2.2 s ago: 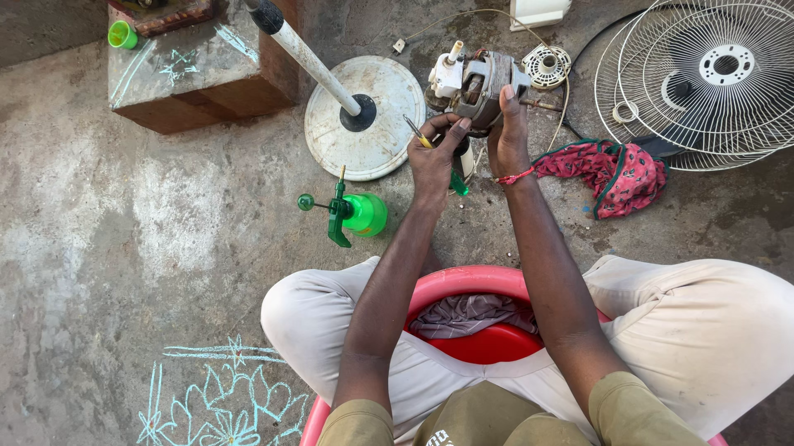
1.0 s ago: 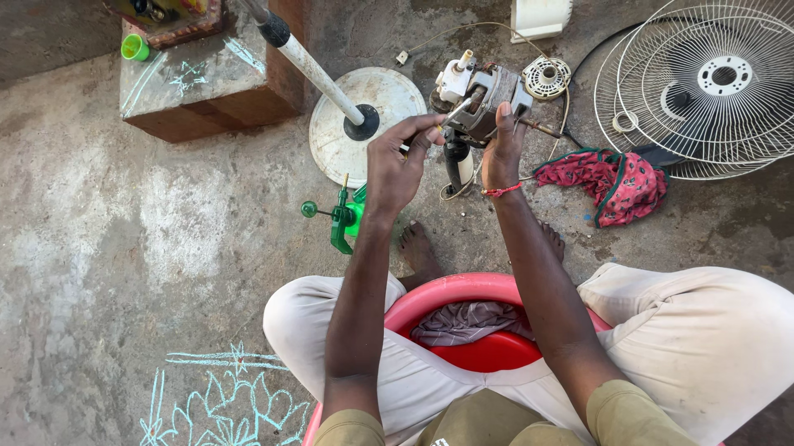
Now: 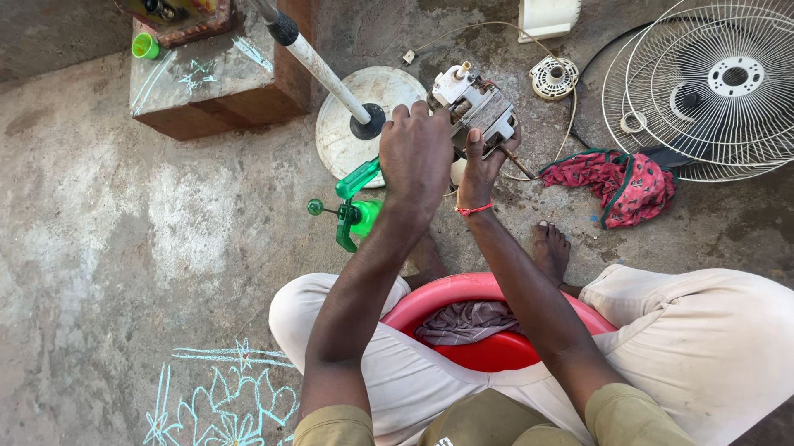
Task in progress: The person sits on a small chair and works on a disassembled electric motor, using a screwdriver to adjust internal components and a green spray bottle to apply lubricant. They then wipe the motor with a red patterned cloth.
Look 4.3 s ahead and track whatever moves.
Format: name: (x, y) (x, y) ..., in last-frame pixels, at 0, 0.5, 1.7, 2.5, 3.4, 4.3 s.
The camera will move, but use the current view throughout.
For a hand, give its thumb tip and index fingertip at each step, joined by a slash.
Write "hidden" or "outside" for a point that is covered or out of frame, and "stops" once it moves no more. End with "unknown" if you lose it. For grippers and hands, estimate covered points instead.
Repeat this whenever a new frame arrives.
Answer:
grey electric fan motor: (478, 109) (478, 117) (510, 144) (512, 154) (498, 155) (501, 157)
green-handled screwdriver with yellow sleeve: (404, 147) (404, 162) (386, 143) (392, 152) (414, 166) (416, 166)
left hand: (438, 134)/(436, 125) (439, 130)/(441, 121) (418, 139)/(434, 135) (423, 154)/(443, 147) (455, 168)/(449, 163) (468, 173)/(465, 164)
right hand: (480, 135)/(516, 118) (488, 134)/(513, 112) (560, 111)/(490, 111) (556, 114)/(474, 132) (537, 118)/(475, 129) (540, 119)/(468, 133)

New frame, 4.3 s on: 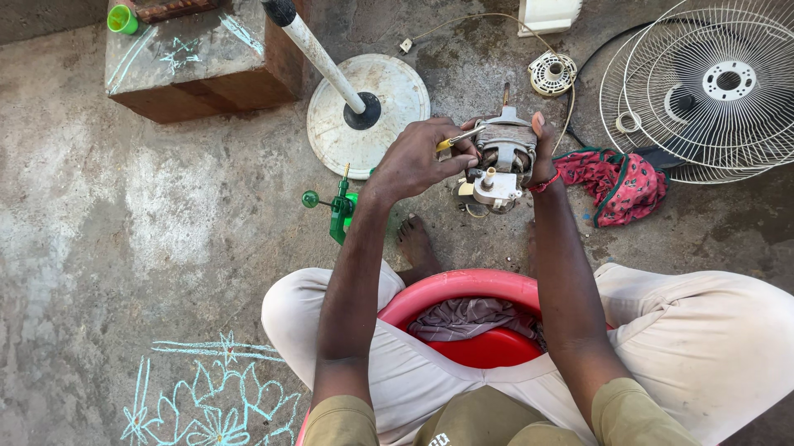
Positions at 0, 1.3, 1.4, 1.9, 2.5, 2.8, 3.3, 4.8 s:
grey electric fan motor: (505, 150) (516, 149) (516, 150) (508, 145) (471, 142) (464, 142) (464, 143) (496, 146)
green-handled screwdriver with yellow sleeve: (421, 156) (418, 145) (415, 150) (410, 153) (387, 191) (388, 185) (380, 163) (391, 125)
left hand: (474, 165)/(470, 156) (467, 142)/(446, 139) (457, 147)/(447, 126) (453, 141)/(441, 132) (412, 156)/(420, 143) (421, 155)/(421, 146) (419, 148)/(424, 132) (425, 131)/(441, 127)
right hand: (547, 112)/(471, 124) (563, 110)/(483, 123) (563, 111)/(480, 126) (557, 120)/(487, 115) (491, 156)/(490, 109) (476, 159)/(488, 114) (481, 158)/(490, 113) (538, 127)/(487, 110)

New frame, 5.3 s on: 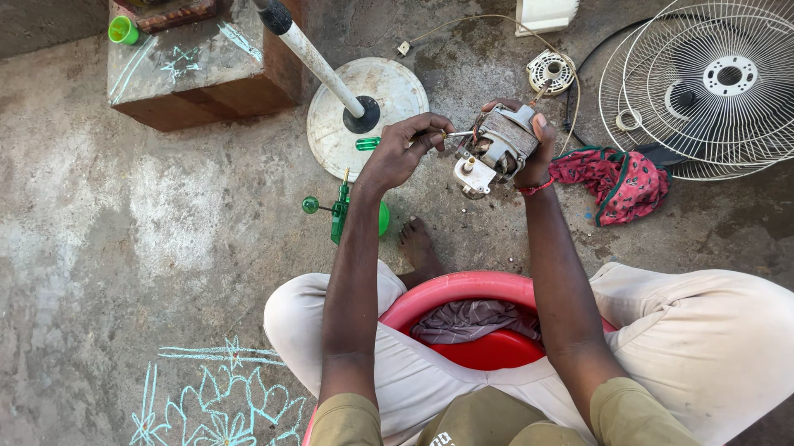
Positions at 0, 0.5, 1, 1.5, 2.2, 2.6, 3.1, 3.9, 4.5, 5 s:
green-handled screwdriver with yellow sleeve: (416, 139) (421, 146) (413, 140) (350, 121) (404, 139) (412, 141) (415, 155) (413, 158) (418, 158) (390, 143)
left hand: (441, 140)/(450, 134) (440, 149)/(452, 146) (433, 152)/(449, 147) (397, 131)/(417, 128) (431, 116)/(445, 119) (435, 119)/(444, 89) (466, 144)/(459, 142) (458, 150)/(457, 147) (459, 147)/(453, 144) (402, 126)/(417, 105)
right hand: (546, 118)/(488, 107) (532, 119)/(474, 121) (529, 120)/(474, 121) (527, 119)/(475, 119) (539, 115)/(481, 114) (539, 114)/(480, 115) (540, 114)/(482, 110) (534, 119)/(478, 114) (533, 118)/(478, 114) (550, 115)/(495, 102)

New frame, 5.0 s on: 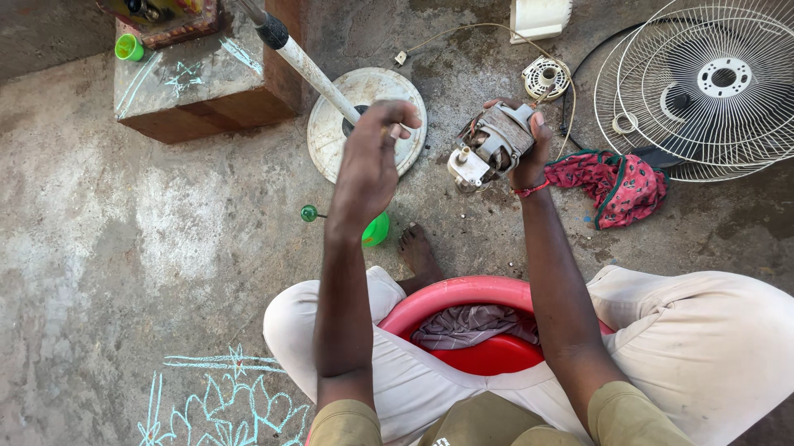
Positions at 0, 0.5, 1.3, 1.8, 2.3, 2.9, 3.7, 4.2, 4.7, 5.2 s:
grey electric fan motor: (496, 141) (503, 138) (492, 129) (486, 133) (478, 158) (505, 159) (494, 153) (499, 146) stops
green-handled screwdriver with yellow sleeve: (385, 149) (404, 187) (418, 202) (438, 172) (393, 146) (415, 159) (398, 168) (375, 165) (439, 160) (446, 156)
left hand: (396, 132)/(410, 112) (410, 163)/(410, 170) (434, 194)/(444, 162) (451, 168)/(450, 130) (402, 145)/(409, 128) (417, 160)/(446, 163) (418, 180)/(428, 173) (391, 170)/(399, 155) (473, 162)/(466, 151) (469, 164)/(462, 160)
right hand: (542, 118)/(489, 107) (551, 117)/(508, 103) (536, 126)/(515, 99) (522, 135)/(512, 102) (514, 139)/(475, 123) (522, 120)/(471, 136) (506, 112)/(461, 134) (516, 106)/(468, 124) (523, 100)/(472, 117) (520, 102)/(468, 117)

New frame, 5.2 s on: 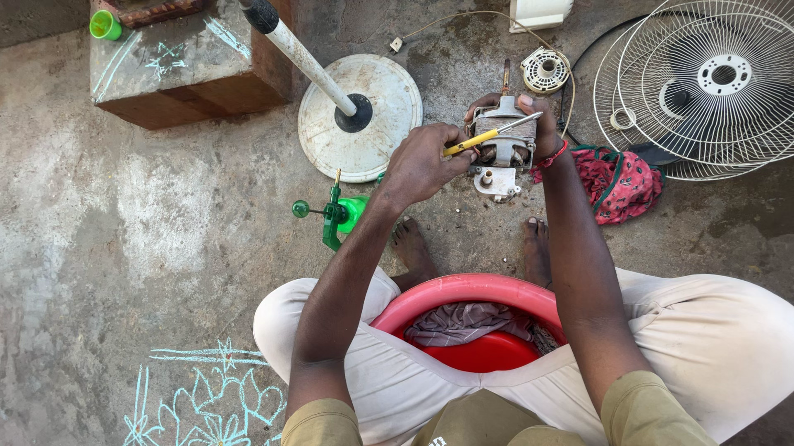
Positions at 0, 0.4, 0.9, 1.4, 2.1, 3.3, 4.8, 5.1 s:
grey electric fan motor: (502, 140) (503, 132) (489, 116) (484, 105) (478, 105) (489, 95) (540, 117) (524, 119)
green-handled screwdriver with yellow sleeve: (448, 151) (434, 138) (379, 167) (415, 184) (424, 172) (406, 150) (427, 151) (430, 161)
left hand: (472, 160)/(464, 155) (456, 142)/(448, 147) (397, 156)/(404, 138) (430, 179)/(437, 157) (439, 162)/(438, 133) (413, 148)/(436, 120) (414, 157)/(444, 145) (424, 163)/(452, 149)
right hand: (525, 97)/(470, 111) (531, 91)/(473, 103) (537, 89)/(494, 77) (524, 97)/(506, 72) (513, 109)/(513, 79) (527, 99)/(514, 66) (583, 81)/(514, 84) (567, 84)/(505, 83)

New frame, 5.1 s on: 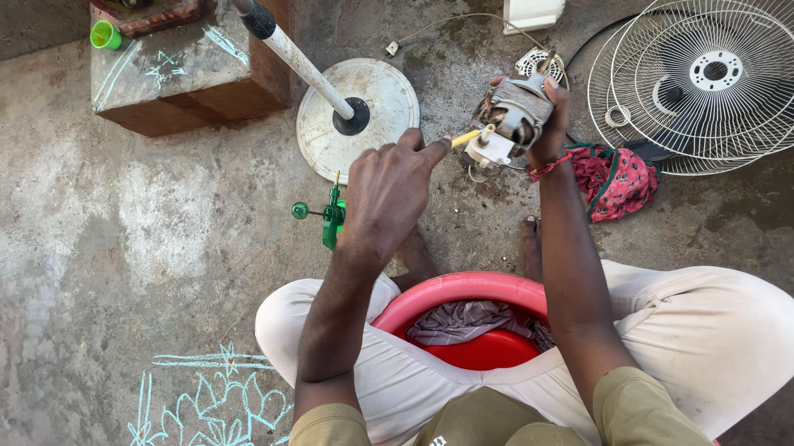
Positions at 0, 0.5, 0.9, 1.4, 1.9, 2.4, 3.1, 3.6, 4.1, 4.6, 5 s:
grey electric fan motor: (515, 116) (485, 125) (488, 114) (495, 88) (489, 96) (478, 104) (487, 90) (509, 81) (515, 78) (515, 76) (507, 80)
green-handled screwdriver with yellow sleeve: (422, 159) (407, 170) (339, 143) (433, 159) (418, 147) (391, 128) (414, 159) (425, 162) (418, 154) (439, 162) (407, 106)
left hand: (416, 161)/(444, 147) (406, 172)/(426, 155) (337, 151)/(352, 123) (436, 176)/(449, 138) (414, 147)/(439, 122) (394, 138)/(419, 120) (409, 154)/(424, 125) (422, 172)/(433, 133) (421, 158)/(433, 125) (452, 160)/(443, 110) (433, 111)/(429, 106)
right hand: (555, 81)/(495, 82) (523, 91)/(474, 88) (537, 88)/(493, 77) (542, 82)/(515, 62) (531, 89)/(504, 67) (523, 96)/(497, 72) (530, 90)/(509, 63) (555, 83)/(530, 58) (561, 83)/(539, 58) (565, 82)/(543, 55) (555, 85)/(534, 60)

